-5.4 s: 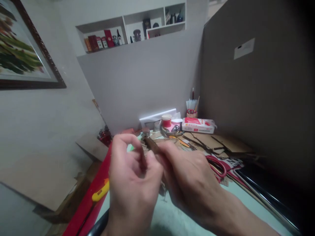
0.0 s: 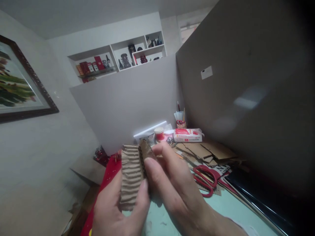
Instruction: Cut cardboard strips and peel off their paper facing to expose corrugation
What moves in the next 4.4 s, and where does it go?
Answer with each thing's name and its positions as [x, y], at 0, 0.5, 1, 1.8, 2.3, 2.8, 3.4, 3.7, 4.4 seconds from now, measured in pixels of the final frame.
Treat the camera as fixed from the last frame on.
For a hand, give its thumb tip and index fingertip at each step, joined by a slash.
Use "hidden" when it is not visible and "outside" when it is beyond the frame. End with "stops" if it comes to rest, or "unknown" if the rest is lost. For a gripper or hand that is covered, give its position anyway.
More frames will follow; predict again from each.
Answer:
brown corrugated cardboard piece: [139, 172] [138, 170] [139, 169] [134, 170] [136, 172] [137, 173] [133, 176] [133, 174] [132, 174]
left hand: [146, 174]/[143, 163] [142, 172]/[146, 170] [150, 167]/[145, 158] [145, 171]/[148, 173] [141, 171]/[144, 173] [139, 171]/[146, 171] [142, 173]/[143, 166] [143, 174]/[144, 167] [137, 174]/[144, 176]
right hand: [149, 160]/[150, 170] [145, 156]/[146, 166] [147, 155]/[150, 167] [142, 172]/[139, 179] [144, 158]/[148, 169] [145, 157]/[150, 167] [144, 161]/[147, 170] [145, 168]/[142, 179] [141, 165]/[145, 175]

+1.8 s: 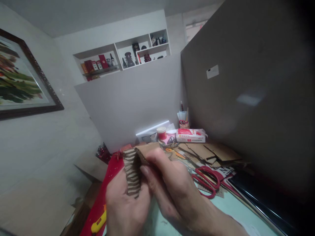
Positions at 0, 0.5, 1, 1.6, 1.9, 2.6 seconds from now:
left hand: [149, 169]/[151, 171] [144, 168]/[147, 171] [142, 169]/[149, 169] [146, 170]/[146, 165] [146, 171]/[147, 165] [140, 172]/[147, 174]
right hand: [145, 170]/[142, 177] [148, 156]/[152, 167] [149, 155]/[154, 165] [148, 159]/[151, 168] [148, 166]/[145, 177] [145, 162]/[148, 173]

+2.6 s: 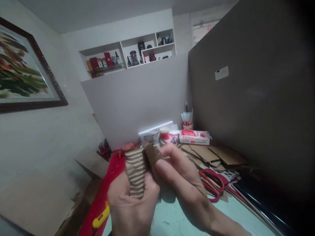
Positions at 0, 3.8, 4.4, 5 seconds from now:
brown corrugated cardboard piece: [145, 169] [147, 168] [151, 163] [159, 168]
left hand: [149, 171]/[156, 173] [147, 169]/[145, 183] [154, 162]/[130, 143] [156, 171]/[158, 185]
right hand: [156, 161]/[159, 172] [150, 193]/[166, 192] [160, 161]/[170, 182] [160, 162]/[169, 179]

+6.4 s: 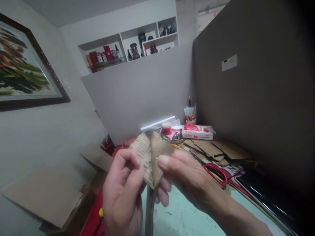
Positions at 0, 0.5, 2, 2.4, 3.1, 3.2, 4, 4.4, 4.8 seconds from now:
brown corrugated cardboard piece: [151, 161] [151, 160] [152, 150] [154, 155] [151, 150] [151, 151] [153, 162] [153, 163] [144, 150]
left hand: [145, 162]/[138, 167] [139, 160]/[135, 169] [150, 157]/[158, 161] [159, 154]/[155, 158] [153, 154]/[158, 154] [151, 154]/[157, 152] [151, 154]/[165, 166] [149, 149]/[169, 167] [139, 148]/[146, 155]
right hand: [157, 154]/[168, 192] [157, 154]/[168, 189] [160, 157]/[173, 192] [162, 150]/[176, 182] [158, 166]/[175, 191] [159, 162]/[172, 191] [164, 153]/[179, 180] [163, 149]/[176, 170] [152, 169]/[155, 182]

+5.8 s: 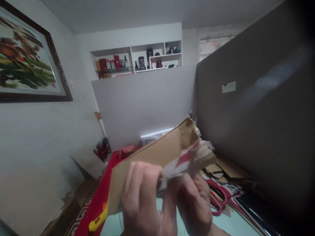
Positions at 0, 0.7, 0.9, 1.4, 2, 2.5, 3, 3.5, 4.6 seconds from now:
brown corrugated cardboard piece: [160, 159] [165, 149] [163, 150] [163, 153] [160, 155] [162, 155] [163, 159] [161, 164] [163, 165]
left hand: [169, 176]/[167, 184] [161, 168]/[161, 169] [159, 165]/[160, 168] [162, 160]/[163, 156] [162, 162]/[165, 169] [160, 158]/[163, 170] [162, 158]/[163, 156] [161, 165]/[160, 166] [163, 169]/[167, 177]
right hand: [177, 169]/[167, 179] [168, 164]/[168, 178] [166, 164]/[172, 179] [168, 155]/[175, 172] [158, 163]/[166, 179] [169, 163]/[164, 177] [167, 166]/[179, 181] [167, 177]/[173, 192] [169, 171]/[176, 190]

